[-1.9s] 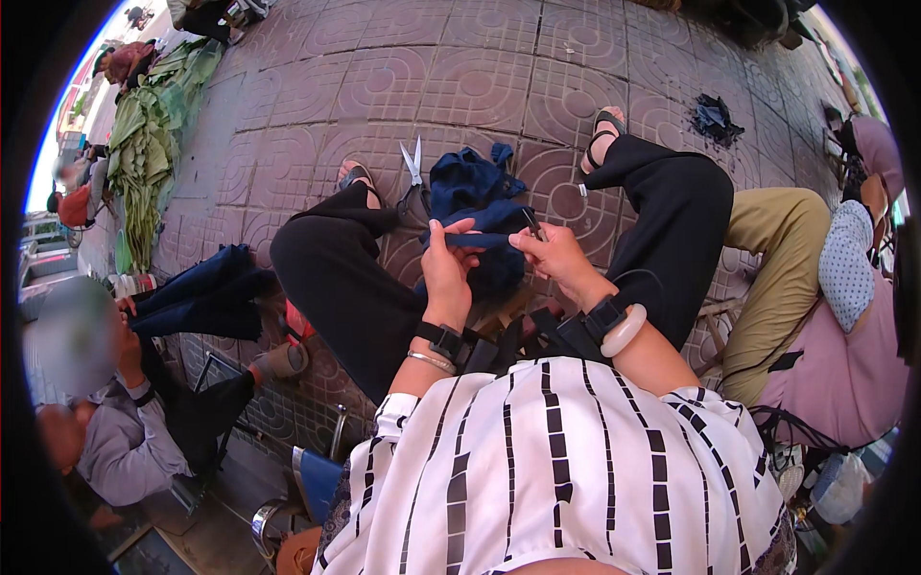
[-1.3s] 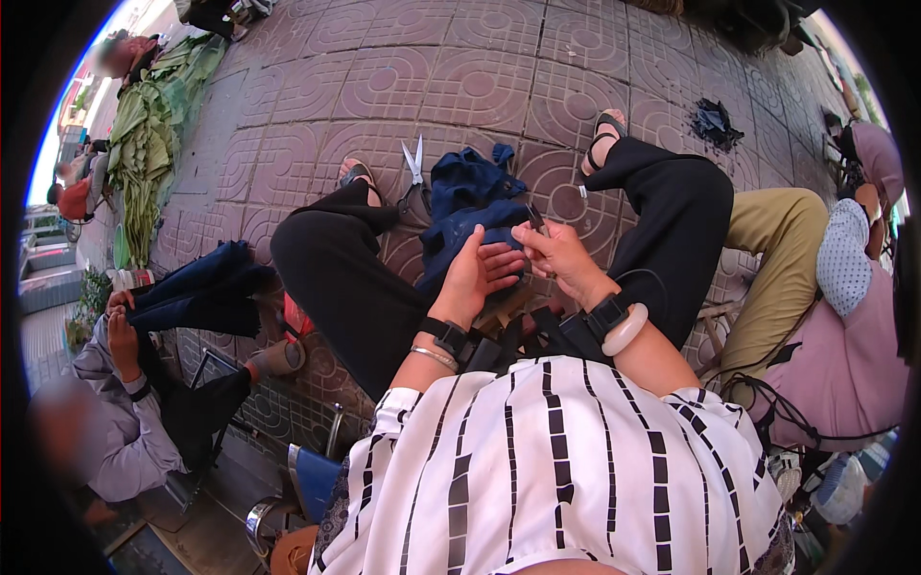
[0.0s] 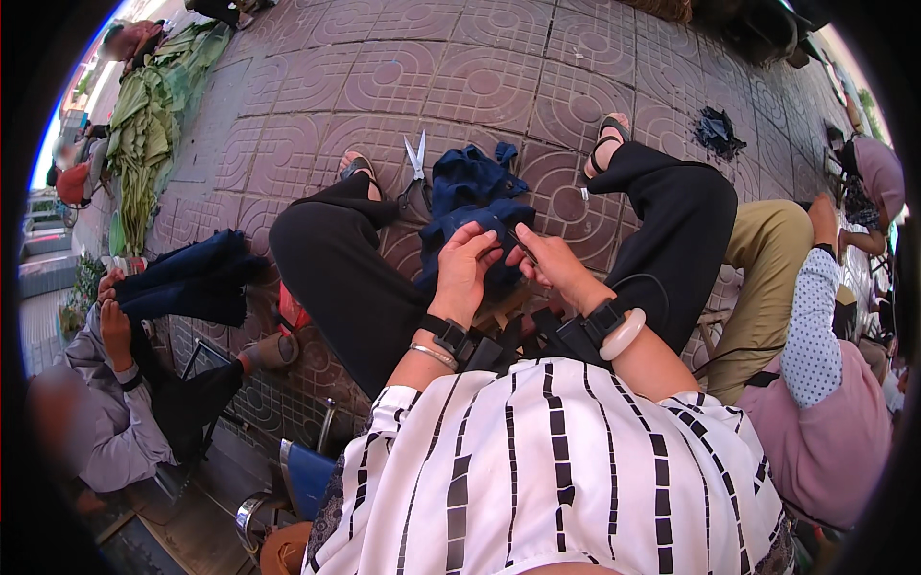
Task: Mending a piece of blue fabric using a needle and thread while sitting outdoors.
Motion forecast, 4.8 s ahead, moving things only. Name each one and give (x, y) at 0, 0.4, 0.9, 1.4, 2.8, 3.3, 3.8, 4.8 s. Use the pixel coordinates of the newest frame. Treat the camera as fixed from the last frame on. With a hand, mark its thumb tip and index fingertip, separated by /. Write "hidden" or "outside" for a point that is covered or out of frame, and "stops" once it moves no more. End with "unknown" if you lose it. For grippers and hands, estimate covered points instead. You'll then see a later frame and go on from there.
left hand: (489, 232)/(482, 224) (492, 236)/(484, 225) (491, 236)/(484, 225) (499, 239)/(492, 225) (495, 245)/(502, 227) (491, 245)/(498, 225) (490, 244)/(499, 224) (496, 252)/(506, 232)
right hand: (524, 223)/(514, 262) (518, 228)/(510, 262) (519, 228)/(513, 262) (518, 230)/(512, 263) (513, 244)/(518, 277) (517, 242)/(523, 278) unknown

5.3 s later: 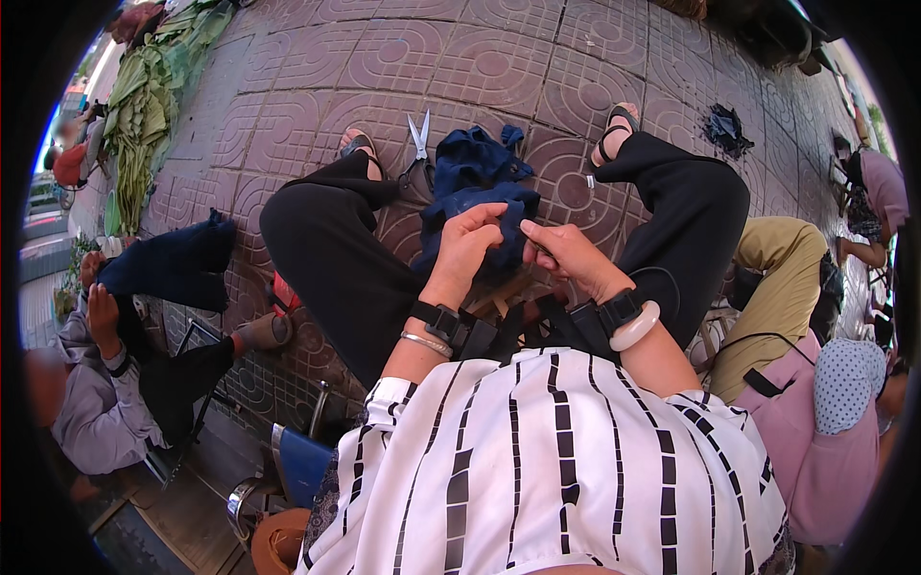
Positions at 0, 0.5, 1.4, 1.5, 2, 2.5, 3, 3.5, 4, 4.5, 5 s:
small blue fabric strip: (512, 223) (514, 224) (515, 224) (515, 224) (516, 225) (518, 223) (521, 228) (520, 225) (521, 228) (524, 228) (536, 221)

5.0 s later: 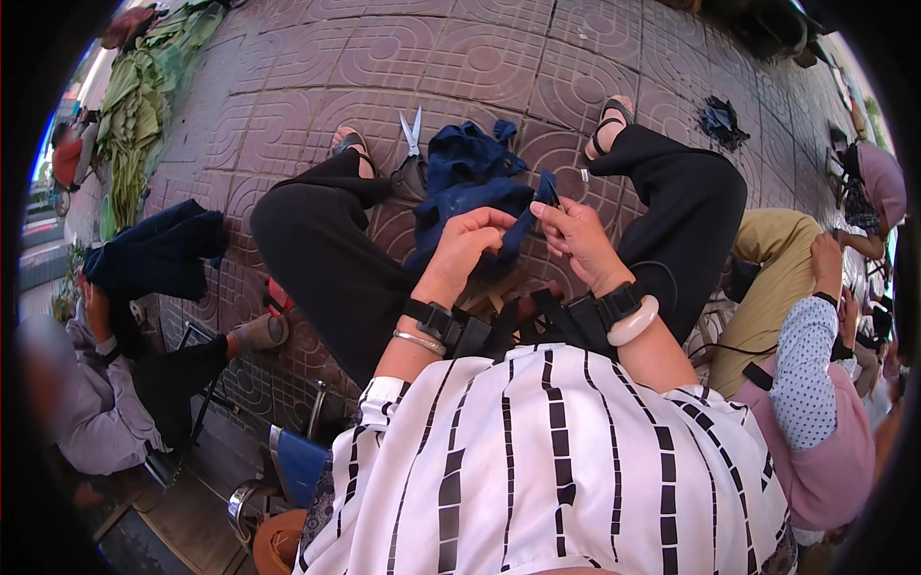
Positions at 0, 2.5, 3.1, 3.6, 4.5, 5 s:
small blue fabric strip: (530, 216) (502, 225) stops
left hand: (499, 237)/(516, 224) (487, 205)/(491, 208) (493, 207)/(497, 211) (496, 207)/(500, 215) stops
right hand: (538, 207)/(547, 216) (528, 207)/(519, 251) (516, 216)/(515, 256) (517, 215)/(520, 253) stops

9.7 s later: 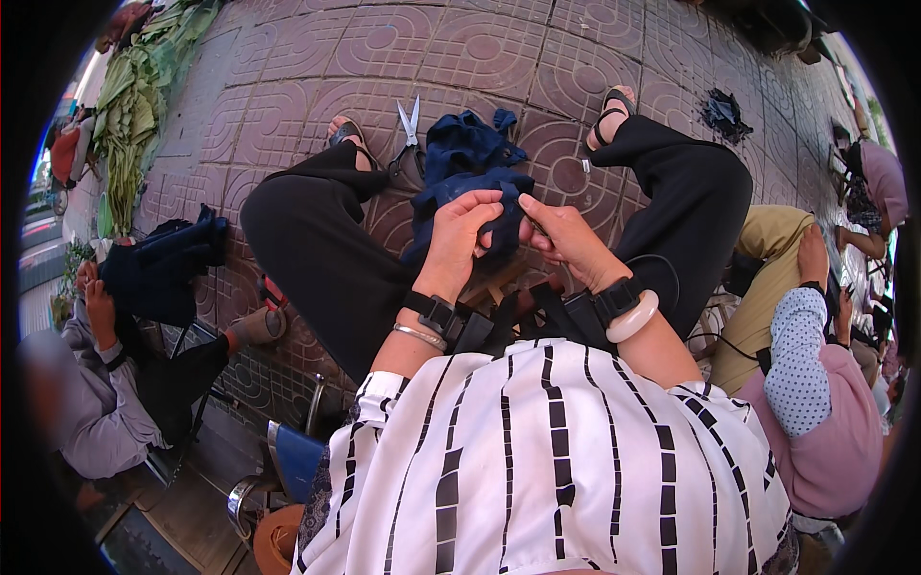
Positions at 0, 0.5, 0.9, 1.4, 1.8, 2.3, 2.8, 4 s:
small blue fabric strip: (511, 211) (510, 209) (512, 211) (512, 211) (510, 210) (510, 210) (511, 207) (541, 183)
small black thread snips: (535, 226) (535, 222) (535, 224) (536, 223) (534, 225) (536, 221) (540, 221) (572, 169)
right hand: (526, 199)/(527, 238) (528, 195)/(527, 235) (528, 195)/(526, 236) (529, 195)/(526, 237) (526, 196)/(525, 237) (528, 193)/(527, 233) (531, 190)/(526, 230) (555, 176)/(564, 186)

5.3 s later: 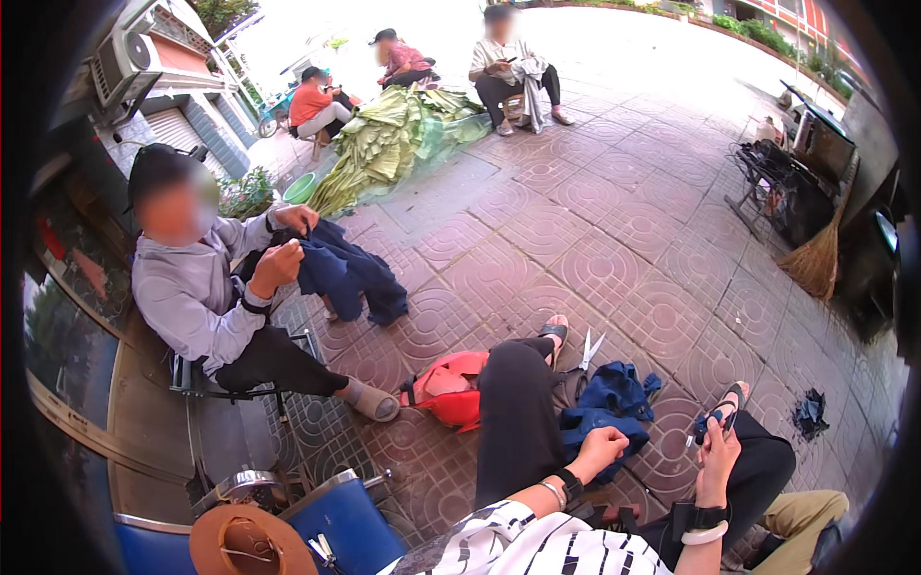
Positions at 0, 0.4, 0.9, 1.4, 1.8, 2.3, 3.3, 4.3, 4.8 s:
small blue fabric strip: (699, 427) (703, 415) (690, 412) (679, 409) (679, 409) (679, 409) (679, 409) hidden hidden
small black thread snips: (727, 421) (732, 401) (687, 370) (636, 429) hidden hidden (693, 413) (694, 412) (702, 406)
large dark blue cloth: (600, 420) (600, 420) (600, 420) (600, 420) (600, 420) (596, 425) (639, 402) (656, 415) (662, 415)
left hand: (627, 440)/(627, 443) (627, 444)/(627, 447) (622, 435)/(622, 438) (621, 437)/(624, 441) (622, 436)/(624, 441) (624, 437)/(625, 441) (621, 421)/(617, 402) (641, 425)/(642, 413) (635, 420)/(633, 420)
right hand: (715, 420)/(717, 425) (721, 398)/(723, 403) (679, 371)/(670, 378) (624, 430)/(627, 431) (596, 442)/(603, 427) (590, 453)/(590, 445) (683, 423)/(679, 417) (683, 428)/(679, 421) (691, 419)/(685, 410)

